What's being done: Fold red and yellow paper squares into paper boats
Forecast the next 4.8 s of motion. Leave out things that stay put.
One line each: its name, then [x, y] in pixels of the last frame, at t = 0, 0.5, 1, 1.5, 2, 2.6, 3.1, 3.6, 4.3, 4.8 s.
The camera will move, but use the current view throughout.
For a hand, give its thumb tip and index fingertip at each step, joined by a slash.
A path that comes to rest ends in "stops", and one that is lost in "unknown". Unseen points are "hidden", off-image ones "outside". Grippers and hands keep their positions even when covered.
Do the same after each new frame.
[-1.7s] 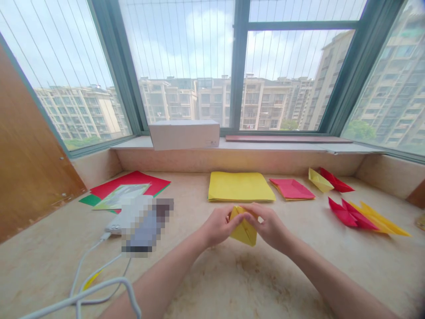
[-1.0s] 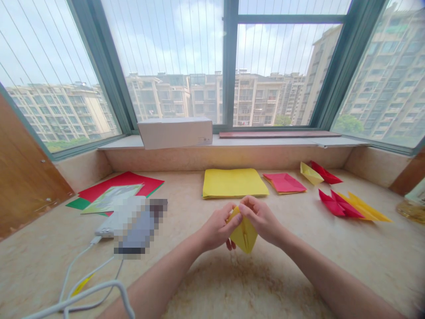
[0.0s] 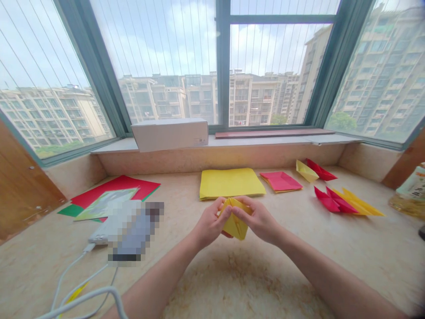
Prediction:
yellow origami paper boat: [235, 220] [236, 225] [236, 214] [241, 212] [240, 208] [232, 197] [226, 191] [226, 195] [227, 196] [228, 201]
left hand: [233, 207]/[232, 211] [232, 207]/[231, 215] [222, 201]/[227, 204] [245, 232]/[229, 203] [243, 229]/[220, 207] [234, 217]/[211, 199] [230, 210]/[208, 194] [229, 212]/[215, 189] [233, 219]/[219, 186] [233, 216]/[232, 199]
right hand: [233, 209]/[229, 207] [237, 206]/[236, 210] [249, 194]/[245, 197] [261, 192]/[255, 192] [271, 190]/[263, 189] [247, 214]/[245, 187] [241, 221]/[250, 182] [241, 208]/[235, 201] [238, 216]/[225, 212] [237, 214]/[230, 214]

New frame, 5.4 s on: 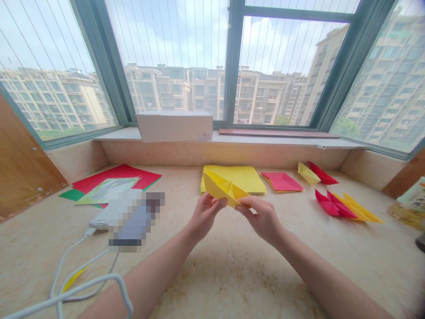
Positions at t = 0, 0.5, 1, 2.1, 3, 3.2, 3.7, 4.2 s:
yellow origami paper boat: [224, 188] [224, 189] [225, 193] [223, 193] [223, 183] [232, 184] [243, 189] [249, 190]
left hand: [228, 200]/[231, 193] [227, 197]/[229, 193] [225, 193]/[228, 193] [216, 187]/[226, 192] [224, 191]/[229, 189] [235, 203]/[235, 197] [236, 206]/[243, 197] [236, 207]/[243, 197]
right hand: [238, 207]/[236, 207] [236, 202]/[238, 193] [232, 207]/[228, 207] [232, 207]/[229, 202] [229, 215]/[227, 223] [229, 213]/[226, 218] [238, 205]/[226, 203] [237, 202]/[227, 195]

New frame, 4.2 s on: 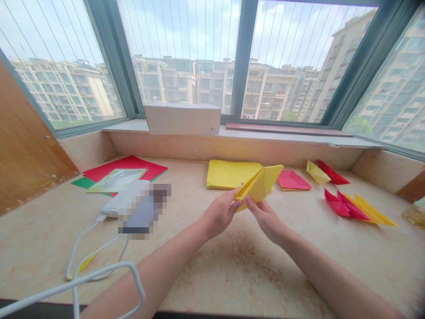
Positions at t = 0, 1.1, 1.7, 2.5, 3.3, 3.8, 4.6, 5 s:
yellow origami paper boat: [258, 185] [257, 187] [250, 190] [249, 200] [250, 210] [254, 221] [252, 226] [252, 224]
left hand: [244, 201]/[252, 192] [245, 202]/[246, 209] [245, 200]/[246, 209] [253, 207]/[250, 223] [251, 207]/[243, 220] [258, 213]/[249, 227] [258, 216]/[252, 224] [256, 210]/[249, 228]
right hand: [246, 197]/[234, 189] [248, 195]/[244, 189] [249, 193]/[250, 182] [252, 190]/[242, 197] [255, 190]/[243, 193] [261, 183]/[249, 188] [269, 179]/[253, 186] [271, 177]/[254, 183]

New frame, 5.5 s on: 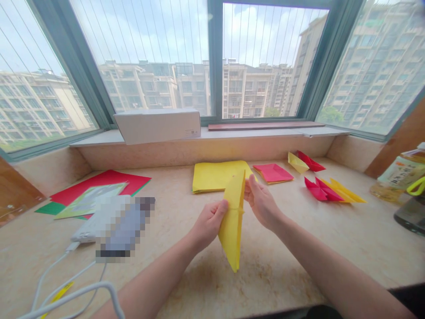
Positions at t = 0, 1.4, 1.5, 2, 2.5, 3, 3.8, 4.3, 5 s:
yellow origami paper boat: [233, 221] [226, 205] [229, 211] [234, 220] [225, 203] [232, 206] [218, 195] [232, 195] [212, 180]
left hand: [230, 200]/[237, 218] [229, 199]/[229, 197] [233, 204]/[233, 201] [236, 210]/[238, 213] [230, 198]/[228, 196] [229, 198]/[232, 196] [216, 201]/[213, 191] [232, 204]/[227, 192] [209, 186]/[214, 186]
right hand: [248, 176]/[232, 180] [233, 193]/[229, 186] [232, 192]/[230, 186] [239, 187]/[242, 201] [234, 192]/[233, 178] [231, 199]/[225, 199] [229, 200]/[227, 197] [233, 196]/[236, 205] [226, 204]/[222, 193]

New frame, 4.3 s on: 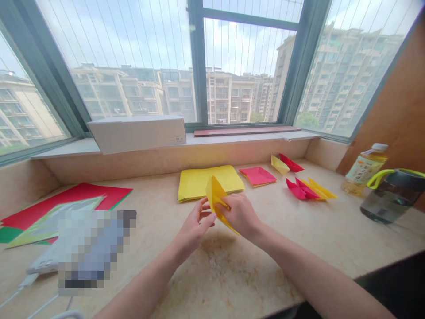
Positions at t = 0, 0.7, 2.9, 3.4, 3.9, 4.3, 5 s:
yellow origami paper boat: [219, 202] [198, 188] [303, 163] stops
creased red paper square: [258, 176] [258, 176] [258, 176] [258, 176] [248, 174] [215, 186] [206, 202]
left hand: [217, 212]/[213, 199] [194, 195]/[200, 194] unknown
right hand: [219, 203]/[223, 212] [212, 212]/[207, 201] unknown

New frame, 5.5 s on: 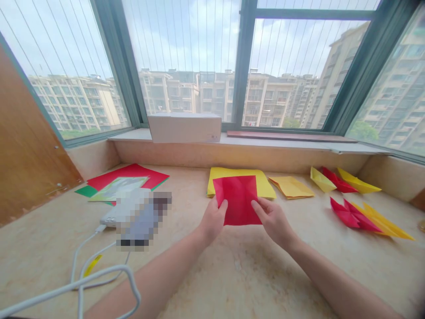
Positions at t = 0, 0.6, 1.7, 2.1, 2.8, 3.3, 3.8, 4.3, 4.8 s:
creased red paper square: [238, 200] [246, 203] [241, 205] [240, 198] [247, 199] [249, 199] [232, 215] [229, 208] [240, 215]
left hand: [231, 201]/[233, 192] [229, 196]/[237, 195] [235, 200]/[235, 205] [231, 198]/[230, 198] [234, 198]/[236, 198] [228, 192]/[229, 200] [211, 185]/[220, 187] [221, 193]/[215, 177] [232, 202]/[233, 193]
right hand: [251, 203]/[243, 203] [257, 198]/[255, 192] [248, 211]/[248, 198] [251, 204]/[254, 186] [259, 196]/[259, 195] [266, 194]/[262, 192] [252, 220]/[240, 223] [254, 199]/[250, 189] [255, 202]/[252, 199]

